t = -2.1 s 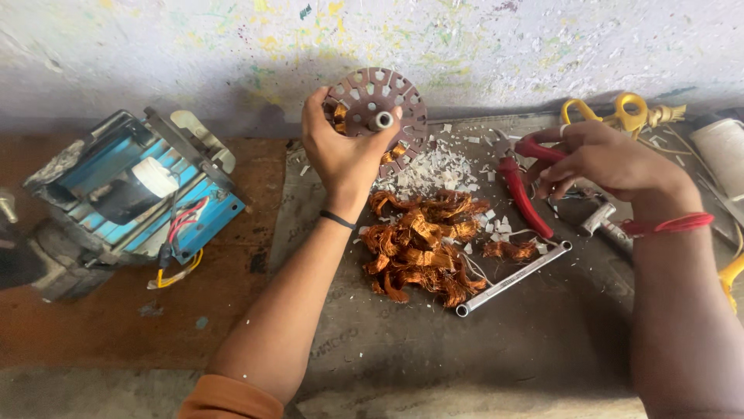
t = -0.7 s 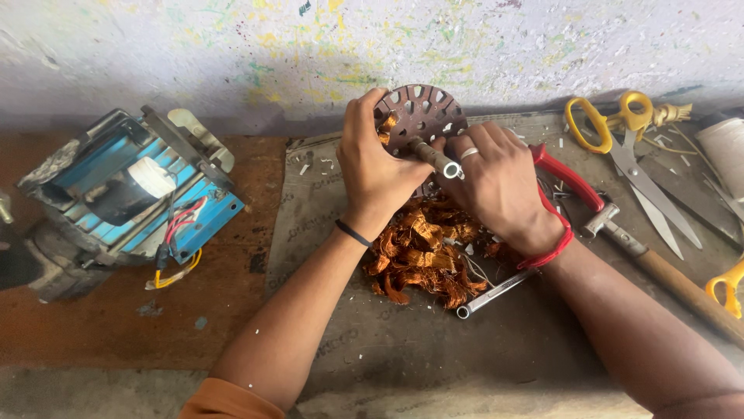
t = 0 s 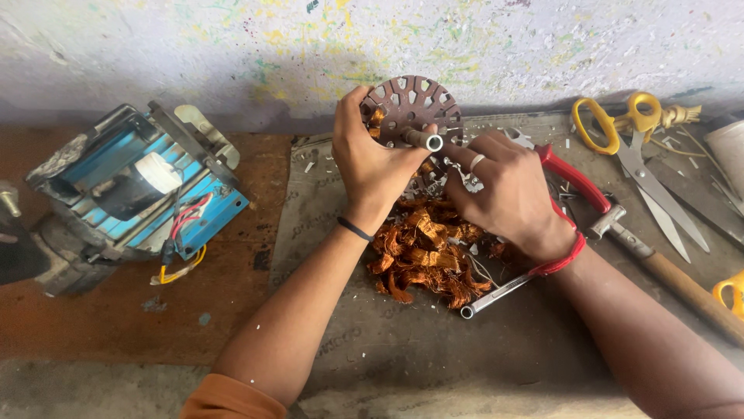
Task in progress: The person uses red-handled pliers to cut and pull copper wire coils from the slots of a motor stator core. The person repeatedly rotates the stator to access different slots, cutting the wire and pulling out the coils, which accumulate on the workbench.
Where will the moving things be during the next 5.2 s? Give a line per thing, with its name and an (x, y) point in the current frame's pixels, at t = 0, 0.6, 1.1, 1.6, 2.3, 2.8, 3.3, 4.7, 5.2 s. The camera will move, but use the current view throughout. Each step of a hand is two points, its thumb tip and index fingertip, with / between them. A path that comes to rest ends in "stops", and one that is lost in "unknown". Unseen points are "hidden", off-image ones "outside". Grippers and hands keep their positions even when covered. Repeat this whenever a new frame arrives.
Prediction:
round slotted stator core with shaft: (409, 126) (409, 125) (418, 130) (441, 147) (448, 153) (448, 154) (432, 150) (387, 137) (387, 137)
left hand: (432, 125)/(373, 88) (434, 125)/(372, 87) (394, 94)/(430, 103) (419, 108)/(446, 144) (430, 120)/(457, 146) (434, 120)/(459, 143) (453, 138)/(419, 131) (415, 127)/(359, 104) (411, 127)/(362, 99)
right hand: (456, 177)/(444, 146) (464, 170)/(447, 150) (470, 149)/(477, 139) (456, 165)/(475, 143) (471, 162)/(479, 163) (473, 169)/(483, 164) (485, 169)/(480, 152) (516, 139)/(512, 120) (509, 143)/(511, 129)

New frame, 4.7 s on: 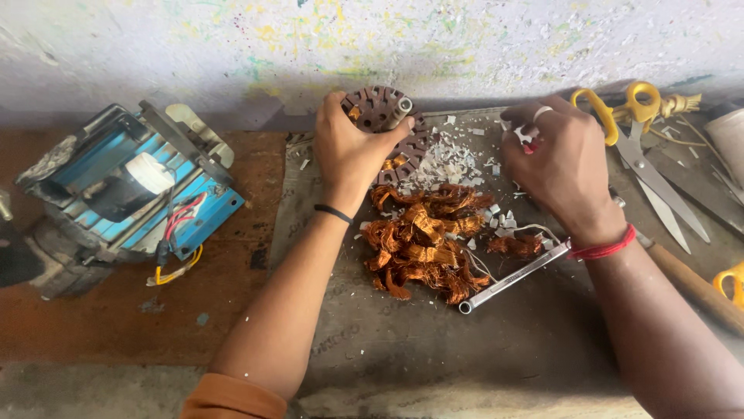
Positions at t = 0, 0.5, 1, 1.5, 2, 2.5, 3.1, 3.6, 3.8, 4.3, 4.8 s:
round slotted stator core with shaft: (381, 133) (382, 133) (377, 132) (371, 119) (378, 115) (384, 114) (385, 112) (392, 117) (393, 117) (384, 112) (382, 108)
red-handled cutting pliers: (527, 143) (527, 143) (527, 143) (547, 162) (486, 158) (482, 183) (467, 183) (475, 187) (472, 187) (468, 170) (457, 184)
small copper wire coil: hidden hidden hidden hidden (406, 129) (414, 136) (414, 140) (423, 149) (421, 152) (420, 124) (418, 120)
left hand: (409, 122)/(352, 100) (405, 122)/(355, 95) (399, 117)/(346, 99) (387, 103)/(340, 83) (392, 106)/(344, 81) (397, 114)/(348, 70) (402, 116)/(350, 68) (408, 126)/(361, 71) (407, 129)/(361, 72) (394, 102)/(359, 77) (392, 103)/(350, 71)
right hand: (511, 132)/(506, 113) (504, 137)/(506, 122) (537, 199)/(578, 186) (522, 167)/(562, 176) (507, 168)/(482, 143) (518, 196)/(475, 162) (489, 204)/(449, 165) (502, 210)/(469, 149) (498, 217)/(452, 150) (490, 203)/(455, 142) (499, 218)/(443, 154)

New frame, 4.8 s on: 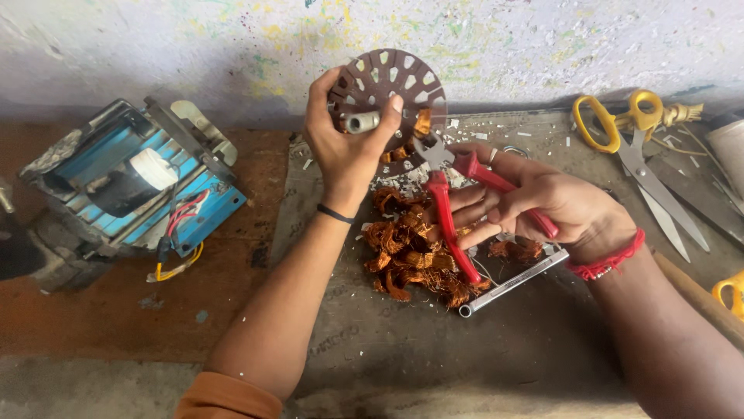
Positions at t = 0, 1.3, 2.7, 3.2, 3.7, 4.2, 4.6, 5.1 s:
round slotted stator core with shaft: (387, 109) (371, 109) (419, 125) (421, 128) (412, 121) (432, 130) (436, 136) (438, 141)
red-handled cutting pliers: (462, 185) (509, 230) (565, 179) stops
small copper wire coil: (423, 122) (442, 213) stops
left hand: (397, 105)/(357, 73) (382, 93)/(336, 80) (450, 138)/(387, 85) (452, 141)/(392, 87) (442, 130)/(378, 83) (461, 151)/(403, 89) (414, 109)/(424, 126) (416, 103)/(446, 127)
right hand: (501, 221)/(447, 156) (545, 253)/(483, 189) (457, 161)/(463, 148) (460, 157)/(470, 149) (475, 151)/(487, 123) (473, 153)/(480, 137) (505, 154)/(489, 136) (470, 160)/(482, 146)

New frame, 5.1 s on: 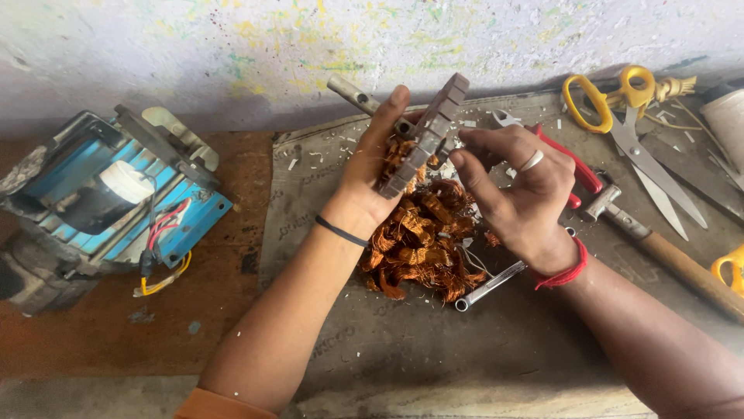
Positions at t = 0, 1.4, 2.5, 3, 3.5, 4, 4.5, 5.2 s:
round slotted stator core with shaft: (424, 135) (436, 179) (417, 141) (417, 143) (384, 129) (374, 136) (383, 135) (378, 131)
red-handled cutting pliers: (558, 156) (558, 156) (558, 156) (558, 156) (558, 156) (558, 156) (558, 156) (551, 121)
left hand: (398, 96)/(432, 120) (443, 152)/(439, 161) (437, 143)/(391, 92) (434, 141)/(391, 94) (406, 116)/(360, 97) (397, 126)/(331, 108) (397, 112)/(353, 91) (393, 121)/(361, 94)
right hand: (458, 154)/(469, 139) (438, 211)/(486, 167) (457, 164)/(455, 148) (456, 159)/(464, 144) (482, 159)/(469, 145) (491, 125)/(476, 115) (502, 133)/(509, 118) (558, 103)/(514, 116)

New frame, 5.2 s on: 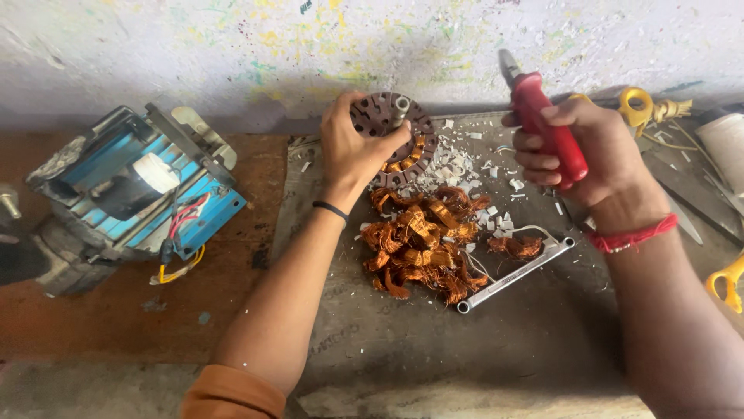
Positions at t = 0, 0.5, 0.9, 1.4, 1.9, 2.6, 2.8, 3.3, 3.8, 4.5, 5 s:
round slotted stator core with shaft: (389, 137) (366, 118) (378, 121) (392, 126) (380, 120) (391, 122) (382, 119) (374, 118) (386, 115) (375, 120) (379, 123)
red-handled cutting pliers: (539, 118) (503, 118) (484, 185) (482, 181) (465, 157) (477, 171) (469, 148) (472, 173) (461, 176) (443, 209) (497, 224)
small copper wire coil: (420, 141) (399, 118) (412, 139) (425, 154) (416, 129) (428, 146) (421, 121) (414, 114) (426, 128) (387, 193) (444, 204)
left hand: (404, 128)/(375, 103) (371, 112)/(340, 82) (391, 130)/(341, 71) (410, 151)/(370, 81) (403, 121)/(338, 73) (414, 138)/(357, 74) (393, 111)/(335, 69) (381, 114)/(321, 74) (396, 126)/(333, 69) (383, 106)/(365, 91) (391, 114)/(342, 75)
right hand: (553, 113)/(514, 124) (531, 155)/(481, 114) (535, 209)/(487, 191) (515, 198)/(484, 172) (475, 182)/(454, 138) (505, 199)/(482, 182) (499, 173)/(461, 127) (519, 196)/(474, 175) (510, 202)/(457, 173) (486, 240)/(422, 197) (537, 243)/(494, 213)

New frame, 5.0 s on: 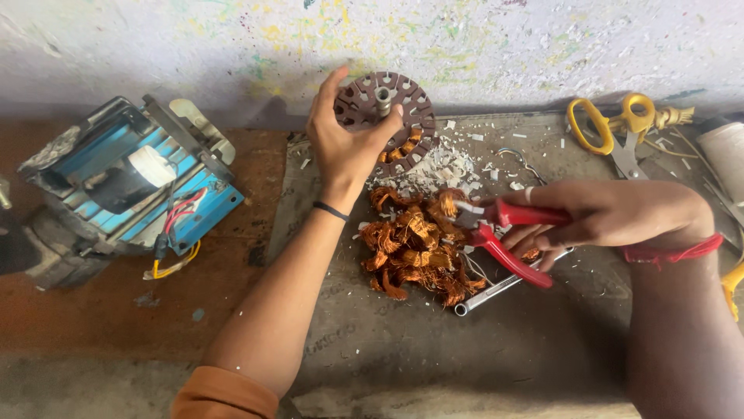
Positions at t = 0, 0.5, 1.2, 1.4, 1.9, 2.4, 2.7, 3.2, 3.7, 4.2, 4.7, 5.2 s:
round slotted stator core with shaft: (384, 120) (389, 120) (432, 130) (435, 136) (433, 136) (440, 146) (448, 151) (450, 155) (408, 131) (405, 129) (406, 149) (404, 148)
red-handled cutting pliers: (503, 228) (533, 151) (583, 187) stops
left hand: (396, 112)/(348, 69) (400, 114)/(353, 69) (458, 153)/(411, 80) (466, 157)/(419, 83) (405, 100)/(415, 119) (419, 103)/(449, 126) (426, 112)/(449, 130) (433, 117)/(442, 137) (386, 94)/(426, 108) (396, 95)/(391, 101) (427, 138)/(385, 105) (425, 138)/(384, 115)
right hand: (542, 248)/(499, 217) (574, 171)/(545, 146) (473, 150)/(477, 132) (469, 153)/(483, 141) (499, 138)/(497, 127) (486, 146)/(490, 133) (489, 149)/(491, 142) (487, 143)/(488, 146) (486, 150)/(490, 151) (500, 152)/(493, 142) (492, 151)/(489, 145) (488, 155)/(485, 148)

